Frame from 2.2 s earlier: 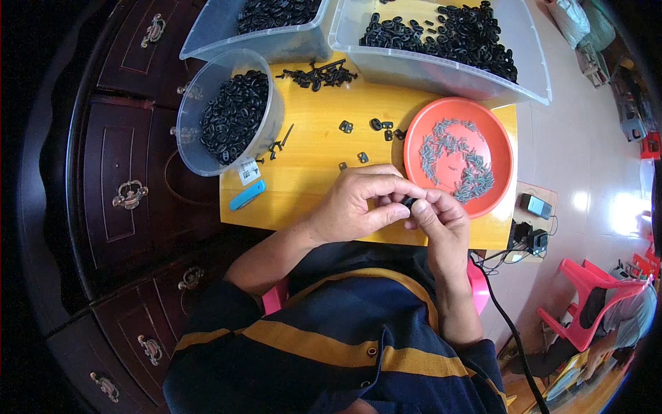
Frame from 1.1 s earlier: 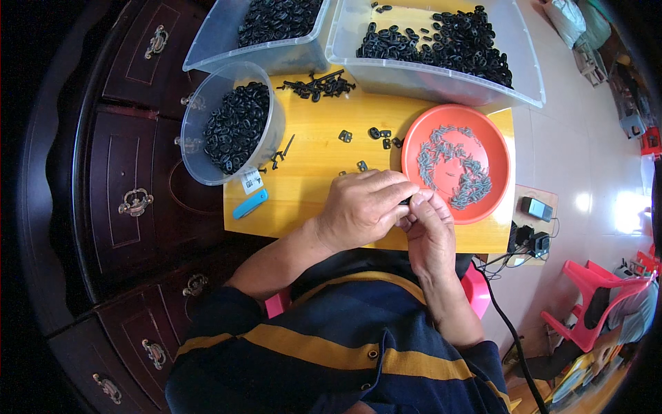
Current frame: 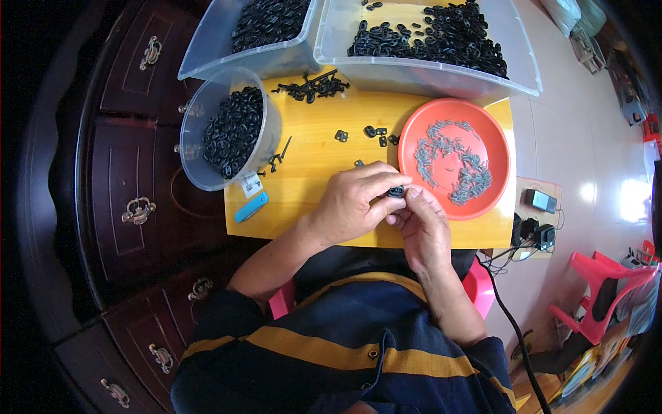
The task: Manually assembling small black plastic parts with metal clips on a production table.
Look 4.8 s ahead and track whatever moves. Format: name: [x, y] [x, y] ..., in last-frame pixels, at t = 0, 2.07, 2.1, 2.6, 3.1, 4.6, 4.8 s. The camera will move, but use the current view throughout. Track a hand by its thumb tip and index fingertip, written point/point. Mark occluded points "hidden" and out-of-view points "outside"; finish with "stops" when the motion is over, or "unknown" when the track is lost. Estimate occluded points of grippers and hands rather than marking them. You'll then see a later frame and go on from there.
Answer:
small black plastic base plate: [359, 162] [359, 162] [359, 166] [366, 161] hidden [421, 220] [421, 221]
left hand: [398, 201]/[407, 179] [346, 176]/[349, 160] [350, 179]/[352, 164] [360, 167]/[358, 161] [405, 212]/[411, 203] [430, 154]/[430, 147] [419, 173]/[419, 169]
right hand: [417, 190]/[401, 187] [401, 208]/[394, 203] [400, 207]/[393, 201] [385, 223]/[379, 217] [422, 209]/[411, 204] [423, 227]/[417, 217] [424, 223]/[418, 214]

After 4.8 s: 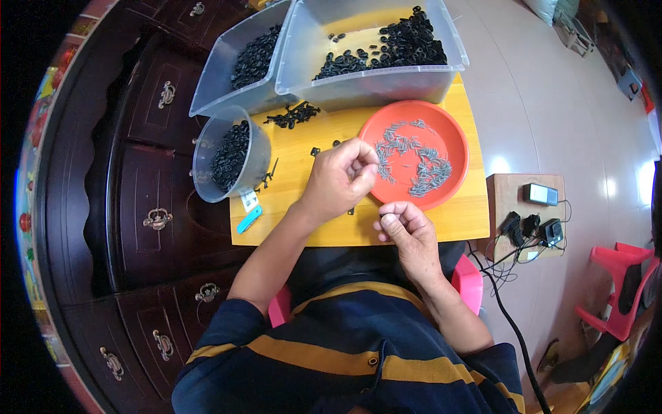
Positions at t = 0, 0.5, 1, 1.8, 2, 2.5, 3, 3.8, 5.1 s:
black oval plastic cap: [336, 143] [336, 143] [336, 143] [336, 143] [336, 143] [336, 143] [338, 146] [352, 189] [367, 205]
left hand: [373, 171]/[371, 167] [362, 211]/[366, 209] [372, 215]/[375, 197] [371, 216]/[372, 200] [374, 222]/[377, 205] [333, 207]/[336, 192] [337, 155]/[339, 143] [345, 191]/[349, 184] [364, 203]/[374, 197]
right hand: [385, 216]/[381, 210] [383, 220]/[377, 215] [387, 221]/[389, 207] [384, 224]/[389, 213] stops

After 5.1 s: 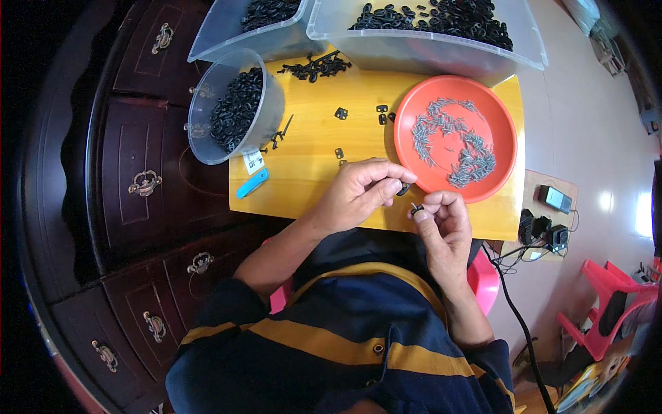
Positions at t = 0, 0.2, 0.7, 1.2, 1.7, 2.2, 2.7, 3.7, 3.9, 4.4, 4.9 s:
small black plastic base plate: [417, 209] [416, 209] [416, 209] [414, 206] [414, 210] [419, 210] [420, 208] [299, 91] hidden hidden hidden
black oval plastic cap: [403, 188] [407, 195] [412, 201] [412, 204] [415, 208] [420, 210] [421, 207] [289, 90] hidden hidden hidden
left hand: [399, 185]/[410, 180] [403, 190]/[416, 183] [407, 200]/[416, 192] [405, 213]/[422, 196] [409, 220]/[429, 202] [418, 217]/[428, 194] [419, 215]/[430, 195] [297, 97]/[304, 88] [232, 24]/outside [348, 147]/[326, 99] [408, 149]/[396, 105]
right hand: [420, 213]/[427, 201] [420, 213]/[427, 200] [419, 213]/[426, 201] [420, 212]/[428, 200] [423, 210]/[414, 205] [432, 205]/[424, 206] [432, 204]/[424, 207] [409, 212]/[405, 212] [410, 213]/[406, 213] [403, 201]/[401, 199] [394, 201]/[394, 197]

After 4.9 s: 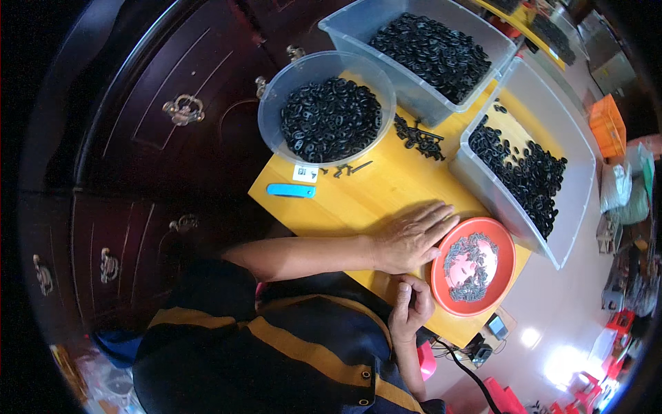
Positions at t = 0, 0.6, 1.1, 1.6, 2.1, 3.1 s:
left hand: [439, 253]/[454, 217] [404, 174]/[405, 141] [399, 181]/[404, 150] [387, 226]/[390, 215] [298, 197]/[298, 183] [289, 270]/[290, 262]
right hand: [405, 283]/[405, 279] [404, 281]/[403, 280] [405, 279]/[404, 278] [409, 281]/[407, 278] [380, 276]/[378, 273] [353, 259]/[352, 258]

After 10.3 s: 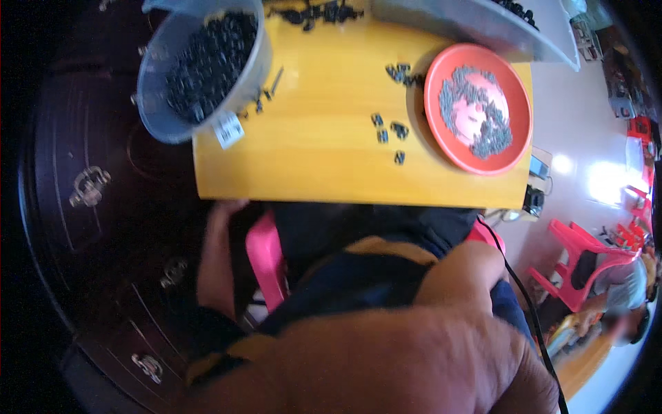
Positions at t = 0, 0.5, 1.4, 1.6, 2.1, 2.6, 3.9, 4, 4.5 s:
handful of black plastic parts: hidden hidden hidden hidden hidden outside outside outside [456, 15]
right hand: outside outside [372, 246]/[367, 247] [380, 200]/[377, 200] [544, 95]/[551, 83] [544, 50]/[548, 29] [579, 70]/[586, 60] [592, 82]/[602, 71] [490, 9]/outside

